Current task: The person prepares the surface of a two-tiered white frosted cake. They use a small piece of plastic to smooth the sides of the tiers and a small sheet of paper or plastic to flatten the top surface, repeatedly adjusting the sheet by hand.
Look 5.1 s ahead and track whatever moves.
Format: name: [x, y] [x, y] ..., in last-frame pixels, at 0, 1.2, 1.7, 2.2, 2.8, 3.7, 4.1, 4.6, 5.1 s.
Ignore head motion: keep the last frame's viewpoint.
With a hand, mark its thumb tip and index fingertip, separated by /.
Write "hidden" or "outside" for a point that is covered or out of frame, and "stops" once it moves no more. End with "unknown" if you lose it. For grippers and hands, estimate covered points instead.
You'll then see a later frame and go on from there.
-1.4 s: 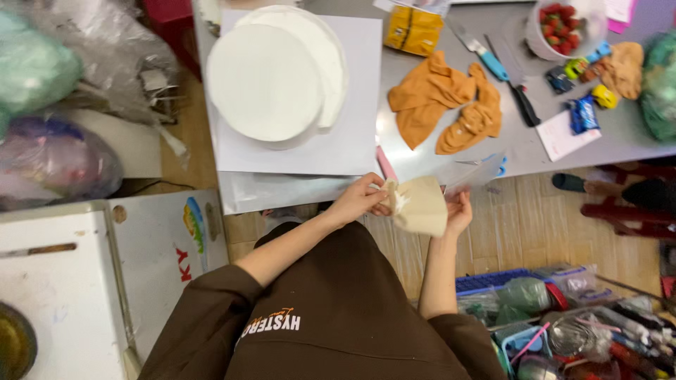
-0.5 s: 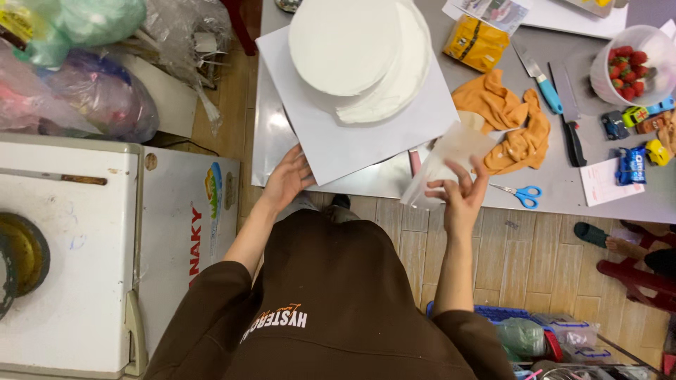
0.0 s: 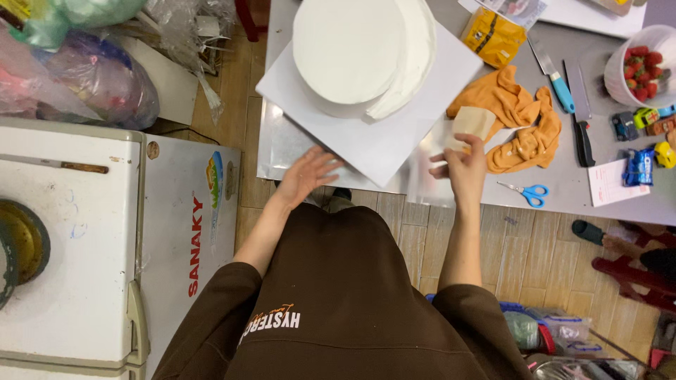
two-tier white frosted cake on square board: [361, 59] [348, 74] [349, 65] [354, 63] stops
translucent plastic smoothing sheet: [439, 164] [413, 164] [500, 165] [412, 142] [404, 125] stops
left hand: [306, 151]/[328, 145] [262, 151]/[311, 142] [245, 145]/[288, 133] [285, 144]/[327, 140] [293, 149]/[335, 147] stops
right hand: [448, 150]/[456, 136] [419, 150]/[418, 135] [495, 196]/[528, 156] [414, 157]/[415, 152] [418, 129]/[418, 125] [419, 125]/[421, 123] [418, 131]/[419, 128] [416, 129]/[417, 125] [421, 129]/[422, 130]

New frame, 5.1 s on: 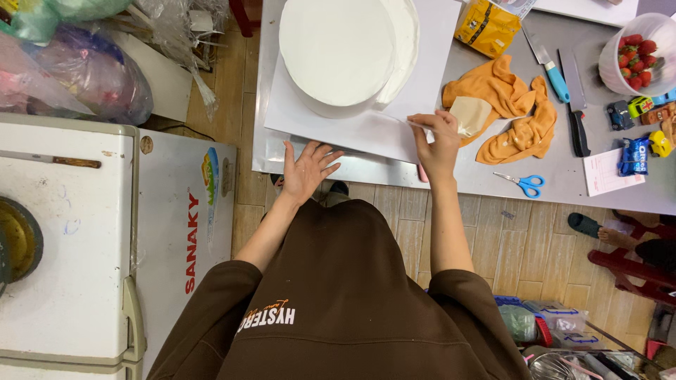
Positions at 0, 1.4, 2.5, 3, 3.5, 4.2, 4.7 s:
two-tier white frosted cake on square board: [350, 55] [349, 55] [351, 52] [363, 43] [365, 49] [369, 58] [378, 70]
translucent plastic smoothing sheet: [399, 119] [405, 114] [481, 120] [474, 115] [529, 97] [500, 39] [502, 63]
left hand: [284, 142]/[327, 137] [284, 142]/[324, 137] [257, 130]/[299, 122] [270, 137]/[311, 129] [278, 141]/[311, 136] [230, 141]/[272, 126] [235, 137]/[280, 123]
right hand: [415, 121]/[416, 121] [414, 122]/[413, 116] [499, 131]/[490, 133] [488, 126]/[492, 112] [494, 125]/[522, 98] [477, 89]/[483, 78] [473, 108]/[487, 96]

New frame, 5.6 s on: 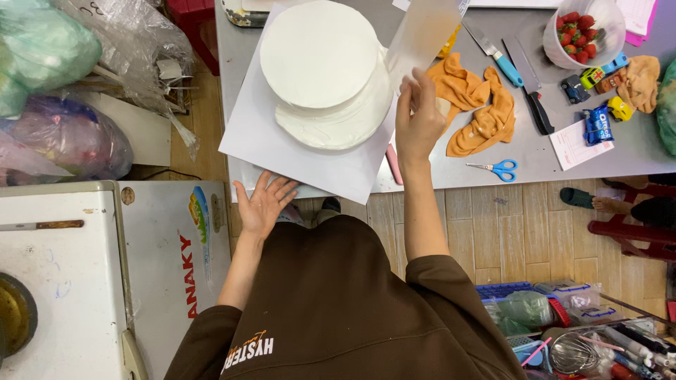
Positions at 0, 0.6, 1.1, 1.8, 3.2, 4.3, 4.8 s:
two-tier white frosted cake on square board: [325, 76] [323, 76] [314, 72] [292, 73] [289, 73] [282, 88] [283, 101]
translucent plastic smoothing sheet: [425, 38] [397, 36] [379, 45] [346, 71] [366, 57] [335, 116] [351, 153]
left hand: [232, 183]/[273, 165] [240, 184]/[281, 169] [209, 195]/[262, 165] [212, 187]/[263, 162] [197, 173]/[244, 144] [209, 184]/[259, 162] [222, 179]/[273, 162]
right hand: [409, 86]/[417, 70] [394, 78]/[402, 61] [378, 90]/[385, 75] [353, 118]/[357, 104] [372, 101]/[375, 88] [340, 156]/[344, 149] [357, 188]/[361, 181]

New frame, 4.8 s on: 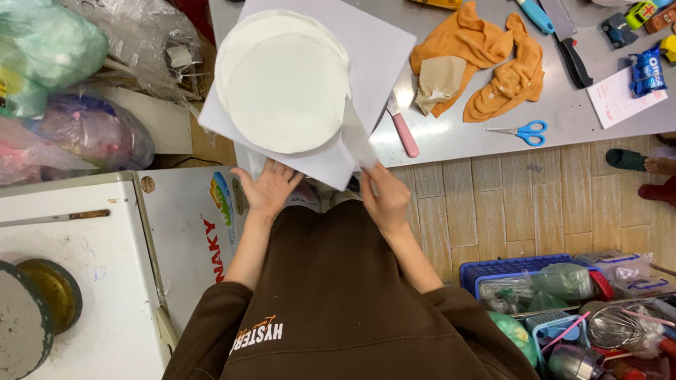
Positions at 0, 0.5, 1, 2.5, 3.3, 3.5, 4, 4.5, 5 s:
two-tier white frosted cake on square board: [285, 84] [281, 85] [294, 61] [339, 56] [325, 50] [320, 48] [306, 44] [296, 43] [293, 47]
translucent plastic smoothing sheet: [357, 135] [461, 108] [430, 103] [338, 50] [265, 53] [278, 36] [268, 39] [294, 38] [221, 48]
left hand: [228, 169]/[279, 148] [204, 175]/[249, 142] [224, 178]/[273, 153] [223, 175]/[279, 149] [191, 148]/[249, 129] [183, 137]/[242, 121] [183, 122]/[244, 120] [179, 125]/[238, 119] [195, 126]/[253, 130]
right hand: [365, 171]/[368, 165] [437, 154]/[463, 138] [431, 136]/[452, 106] [320, 34]/[321, 22] [266, 37]/[272, 27] [281, 27]/[290, 16] [262, 23]/[269, 11] [298, 23]/[307, 14] [218, 34]/[225, 23]

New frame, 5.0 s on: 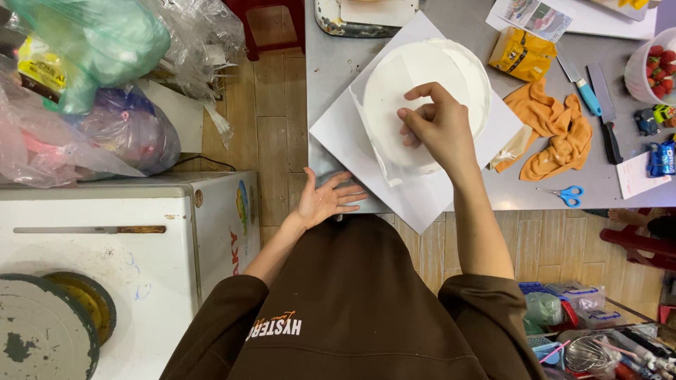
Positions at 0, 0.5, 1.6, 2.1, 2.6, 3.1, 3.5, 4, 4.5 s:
two-tier white frosted cake on square board: [420, 108] [415, 108] [415, 126] [406, 134] [415, 142] [421, 149] [422, 151] [437, 148] [446, 132]
translucent plastic smoothing sheet: [399, 125] [453, 131] [392, 148] [459, 164] [439, 162] [429, 156] [506, 172] [476, 145] [454, 118]
left hand: [304, 168]/[351, 173] [284, 162]/[334, 160] [305, 173]/[352, 176] [291, 168]/[341, 166] [293, 168]/[341, 169] [293, 165]/[341, 167] [282, 160]/[331, 155] [292, 161]/[338, 159] [304, 162]/[347, 165]
right hand: [403, 112]/[411, 102] [464, 124]/[474, 112] [395, 140]/[402, 129] [468, 158]/[479, 146] [444, 156]/[452, 145] [440, 149]/[450, 140] [515, 164]/[528, 157] [488, 132]/[500, 124] [463, 112]/[473, 102]

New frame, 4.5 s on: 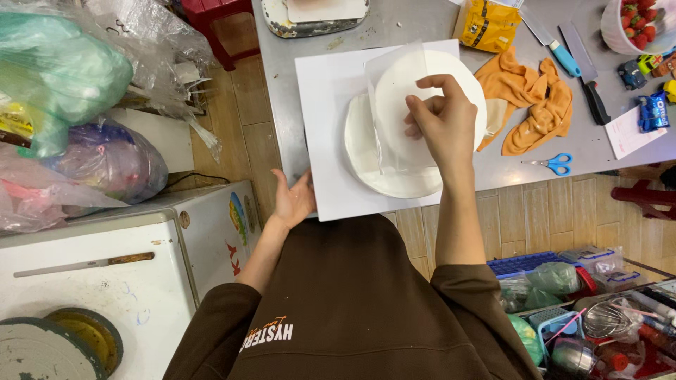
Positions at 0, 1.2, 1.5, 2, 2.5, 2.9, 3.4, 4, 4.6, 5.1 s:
two-tier white frosted cake on square board: [414, 120] [407, 108] [407, 111] [401, 105] [391, 94] [385, 93] stops
translucent plastic smoothing sheet: [404, 108] [432, 124] [439, 124] [500, 86] [391, 126] [363, 124] [445, 117] [375, 137] [359, 138] [370, 124]
left hand: [271, 170]/[320, 166] [266, 164]/[317, 157] [266, 166]/[315, 158] [293, 181]/[345, 181] [247, 165]/[304, 147] [255, 170]/[312, 158] [258, 169]/[313, 159] [270, 171]/[325, 166] [266, 173]/[319, 165] [256, 176]/[309, 162]
right hand: [411, 100]/[420, 89] [450, 126]/[460, 108] [451, 121]/[463, 105] [524, 77]/[526, 67] [401, 118]/[407, 101] [368, 113]/[372, 98] [457, 109]/[467, 93] [387, 126]/[390, 110] [367, 127]/[368, 113] [380, 113]/[384, 96]

